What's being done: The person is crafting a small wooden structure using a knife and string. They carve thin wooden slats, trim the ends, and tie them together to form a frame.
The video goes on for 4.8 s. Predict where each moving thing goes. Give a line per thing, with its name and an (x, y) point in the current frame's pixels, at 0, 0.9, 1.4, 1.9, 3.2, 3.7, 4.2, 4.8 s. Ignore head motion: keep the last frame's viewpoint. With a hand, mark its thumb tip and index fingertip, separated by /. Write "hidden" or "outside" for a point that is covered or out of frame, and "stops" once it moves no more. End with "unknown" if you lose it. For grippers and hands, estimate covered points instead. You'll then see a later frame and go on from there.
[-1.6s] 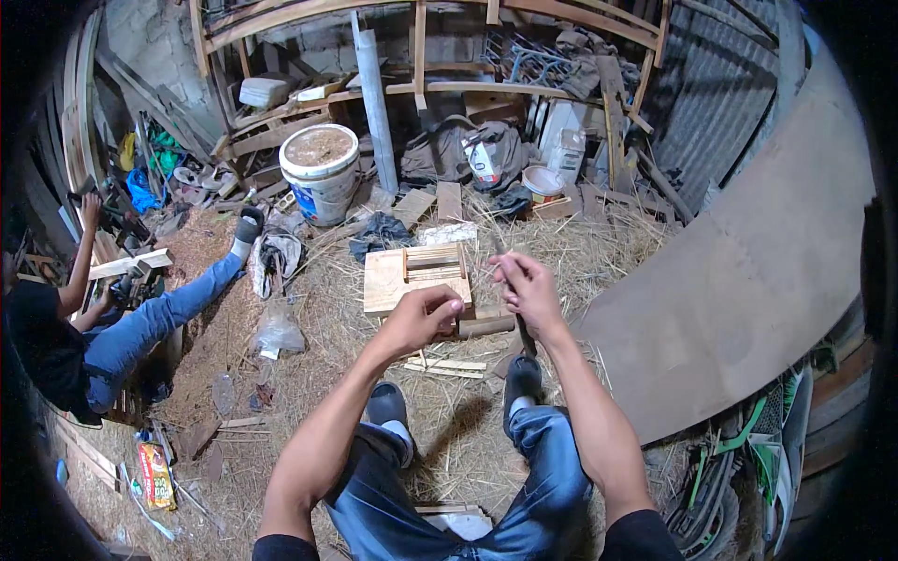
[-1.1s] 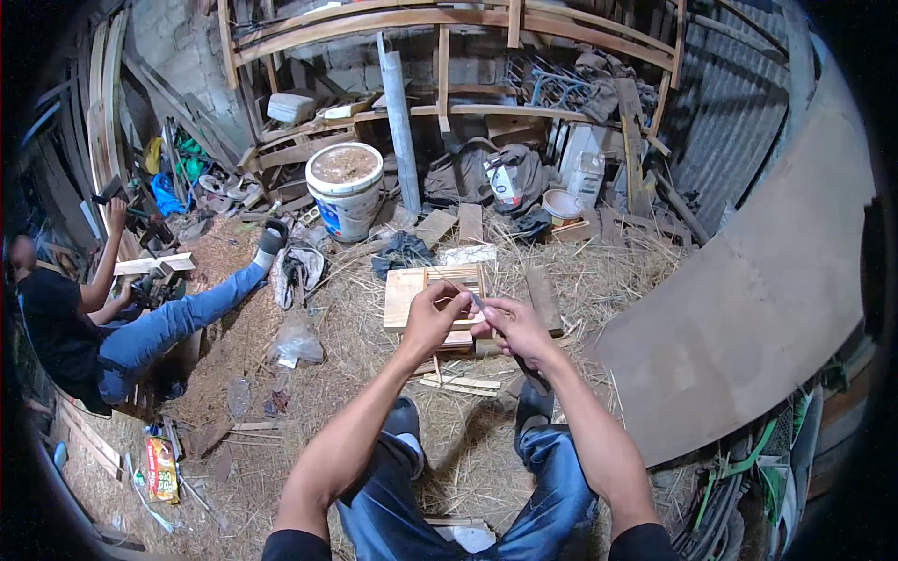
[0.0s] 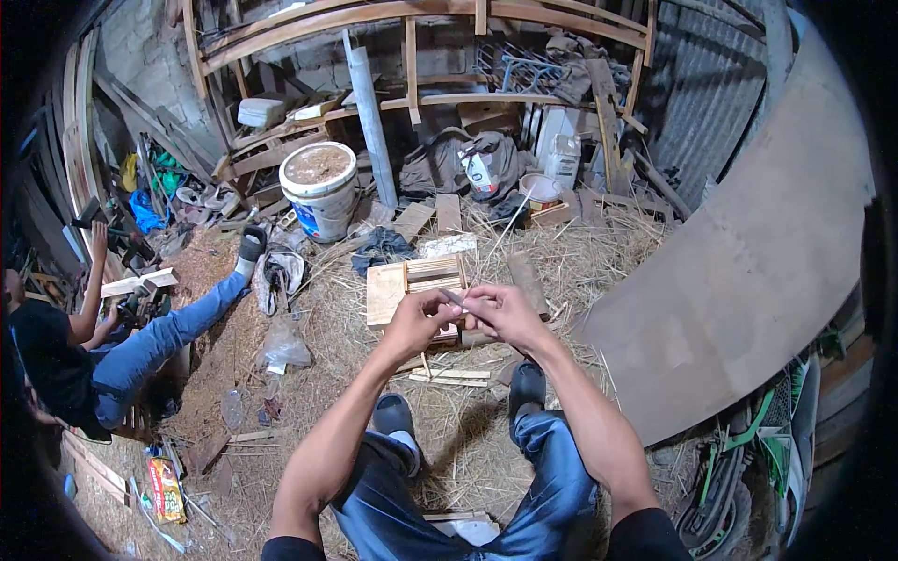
dark-handled knife: (485, 321) (557, 307) (532, 302) (521, 316) hidden (534, 309) (529, 324) hidden
thin bamboo stick: (497, 248) (523, 272) (517, 270) (508, 271) (499, 258) (504, 275) (506, 272) (513, 268)
right hand: (472, 300)/(465, 300) (531, 263)/(528, 273) (513, 274)/(511, 281) (498, 294)/(496, 301) (477, 297)/(474, 305) (507, 272)/(499, 279) (502, 284)/(496, 285) (486, 292)/(483, 297)

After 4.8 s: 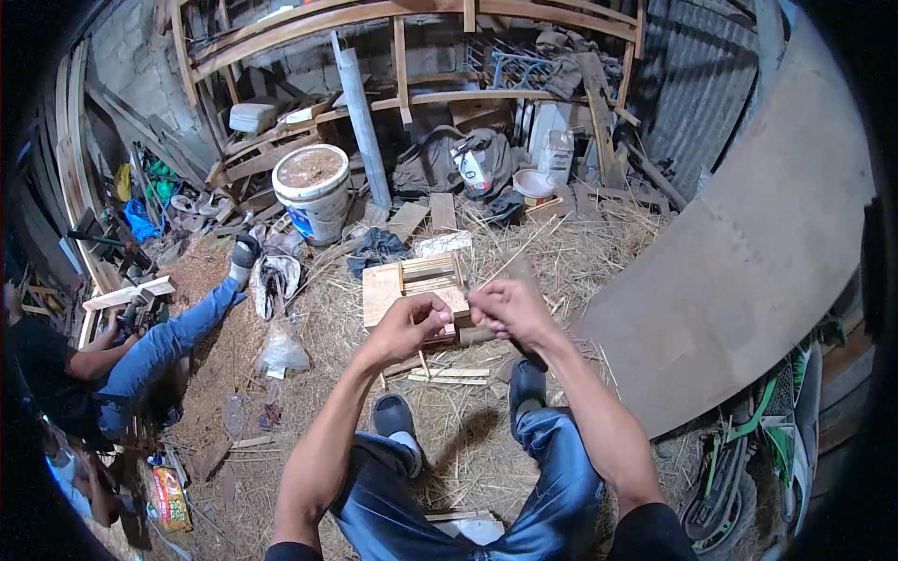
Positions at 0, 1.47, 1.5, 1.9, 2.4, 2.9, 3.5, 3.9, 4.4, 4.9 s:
dark-handled knife: hidden (541, 315) (555, 307) (560, 298) (518, 307) (484, 315) (513, 316) (511, 319) (527, 309) (540, 305)
thin bamboo stick: (508, 264) (493, 278) (493, 278) (479, 255) (479, 229) (510, 250) (506, 257) (505, 256) (495, 260) (467, 233)
left hand: (453, 317)/(451, 322) (434, 326)/(429, 330) (434, 326)/(429, 330) (429, 310)/(423, 311) (438, 292)/(432, 290) (448, 299)/(445, 296) (447, 298)/(446, 294) (444, 300)/(440, 297) (427, 300)/(426, 298) (412, 289)/(406, 288)
right hand: (481, 289)/(478, 294) (523, 259)/(520, 263) (533, 254)/(529, 259) (554, 246)/(546, 250) (498, 267)/(491, 264) (472, 282)/(469, 288) (495, 263)/(494, 272) (493, 271)/(490, 275) (517, 259)/(515, 261) (527, 257)/(520, 259)

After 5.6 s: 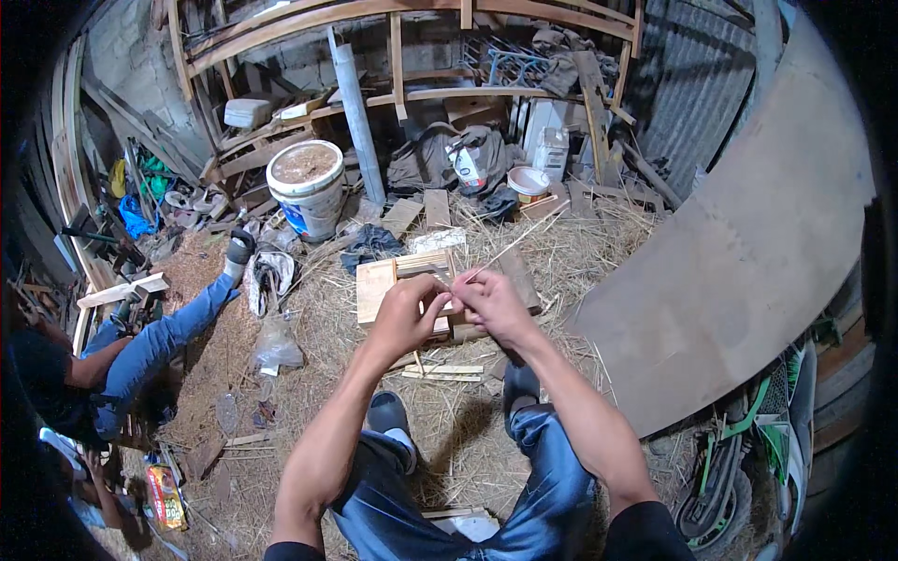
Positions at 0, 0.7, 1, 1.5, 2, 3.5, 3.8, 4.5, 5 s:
dark-handled knife: (477, 311) (494, 316) (502, 317) (508, 315) (524, 309) (519, 311) (511, 308) (528, 298) (496, 309)
thin bamboo stick: (508, 247) (497, 252) (496, 260) (496, 267) (494, 266) (496, 265) (502, 249) (505, 255) (494, 252)
right hand: (462, 279)/(460, 284) (469, 277)/(465, 284) (469, 283)/(467, 291) (494, 264)/(491, 276) (493, 263)/(490, 272) (502, 259)/(495, 264) (479, 272)/(477, 281) (518, 250)/(512, 257) (475, 268)/(472, 278)

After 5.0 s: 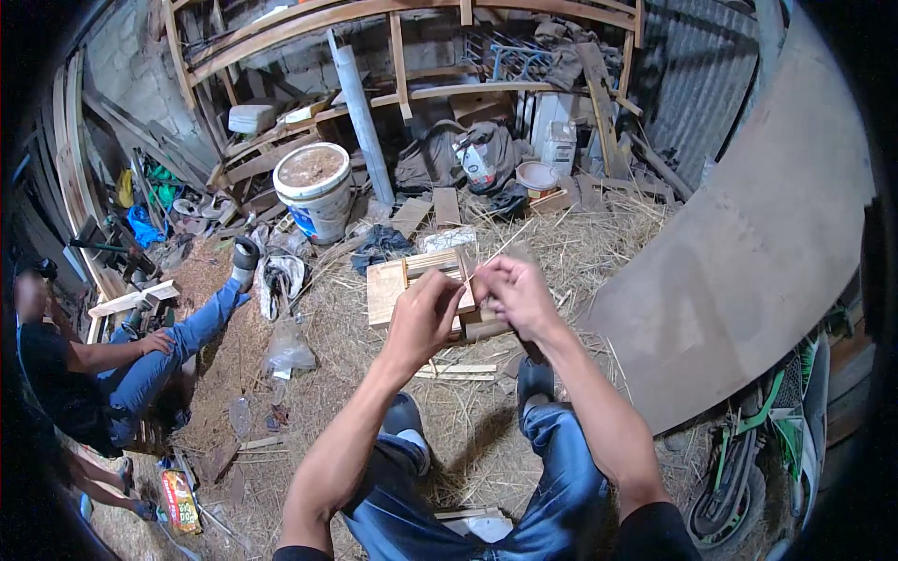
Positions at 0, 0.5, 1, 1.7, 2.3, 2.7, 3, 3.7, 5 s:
dark-handled knife: (505, 309) (536, 305) (528, 302) (521, 311) (522, 312) (505, 306) (510, 303) (518, 305) (519, 304)
thin bamboo stick: (501, 250) (504, 258) (503, 265) (498, 257) (495, 256) (500, 254) (502, 254) (496, 258) (484, 266)
left hand: (460, 292)/(455, 288) (462, 301)/(458, 303) (465, 303)/(462, 307) (455, 302)/(453, 306) (462, 295)/(458, 299) (465, 295)/(457, 293) (469, 293)/(463, 291) (464, 296)/(456, 296) (444, 300)/(438, 300)
right hand: (482, 268)/(480, 277) (511, 253)/(507, 260) (504, 259)/(501, 267) (500, 263)/(496, 268) (495, 264)/(488, 268) (481, 277)/(478, 287) (482, 278)/(481, 286) (490, 263)/(485, 272) (503, 258)/(502, 271)

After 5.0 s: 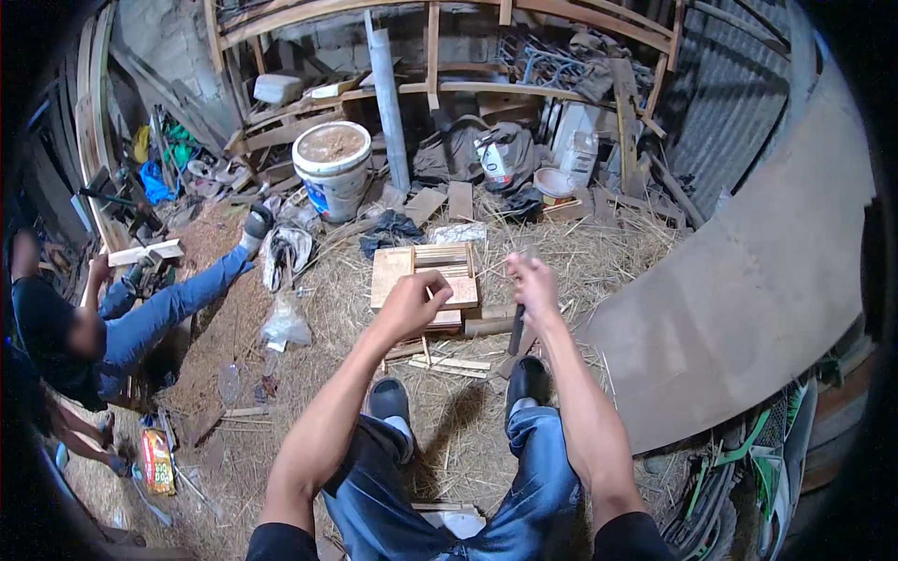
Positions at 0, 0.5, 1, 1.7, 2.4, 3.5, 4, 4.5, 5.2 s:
dark-handled knife: (521, 306) (500, 312) (465, 366) (474, 329) (534, 291) (536, 280) (546, 280) (539, 280) (546, 275)
thin bamboo stick: (491, 264) hidden hidden hidden (574, 198) (566, 222) (578, 218) (572, 218) (582, 210)
small wooden frame with thin bars and curved ends: (406, 351) (406, 351) (401, 351) (415, 326) (503, 287) (461, 265) (468, 219) (464, 221) (466, 235)
left hand: (449, 292)/(442, 292) (423, 300)/(419, 302) (425, 365)/(417, 367) (390, 335)/(390, 340) (445, 259)/(446, 269) (466, 279)/(457, 270) (467, 276)/(461, 266) (470, 279)/(465, 269) (471, 272)/(469, 264)
right hand: (511, 258)/(508, 271) (478, 266)/(473, 281) (448, 343)/(446, 349) (451, 308)/(455, 318) (521, 252)/(512, 256) (511, 268)/(517, 272) (517, 270)/(524, 261) (516, 268)/(523, 256) (518, 262)/(523, 259)

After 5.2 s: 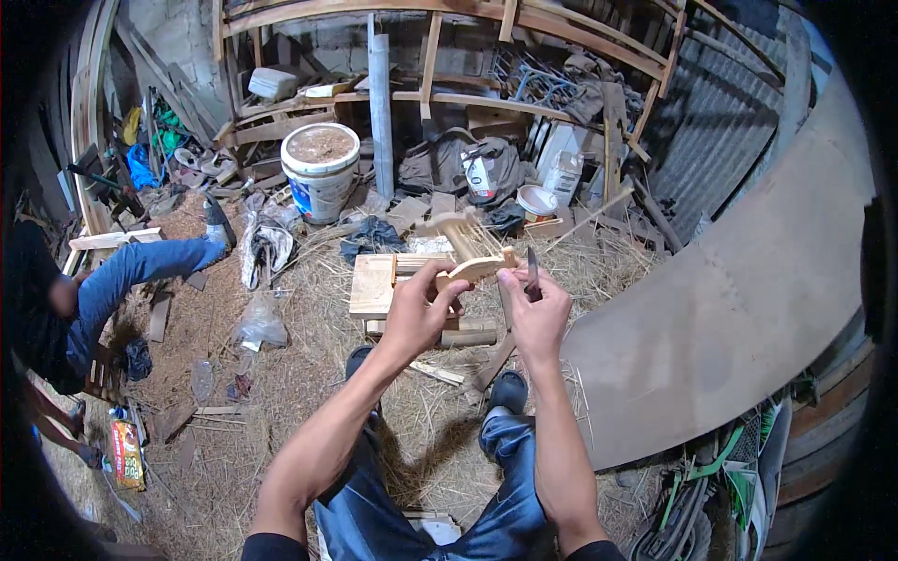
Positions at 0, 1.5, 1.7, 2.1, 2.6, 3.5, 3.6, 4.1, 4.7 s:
dark-handled knife: (533, 290) (528, 297) (523, 298) (525, 296) (526, 296) (541, 289) (516, 296) (502, 325) (509, 328)
thin bamboo stick: (572, 230) (576, 267) (570, 265) (570, 264) (569, 263) (561, 259) (539, 271) (372, 190) (383, 161)
small wooden frame with thin bars and curved ends: (466, 247) (454, 304) (455, 305) (455, 305) (454, 302) (446, 305) (447, 305) (420, 277) (461, 234)
left hand: (461, 283)/(458, 275) (468, 303)/(465, 281) (472, 308)/(466, 281) (470, 307)/(465, 279) (471, 307)/(465, 276) (474, 306)/(463, 285) (475, 306)/(464, 286) (403, 237)/(404, 238) (424, 215)/(422, 214)
right hand: (507, 276)/(512, 273) (500, 277)/(496, 278) (496, 278)/(495, 280) (498, 278)/(496, 278) (498, 278)/(496, 278) (504, 277)/(506, 274) (485, 288)/(491, 282) (472, 307)/(477, 306) (496, 282)/(493, 285)

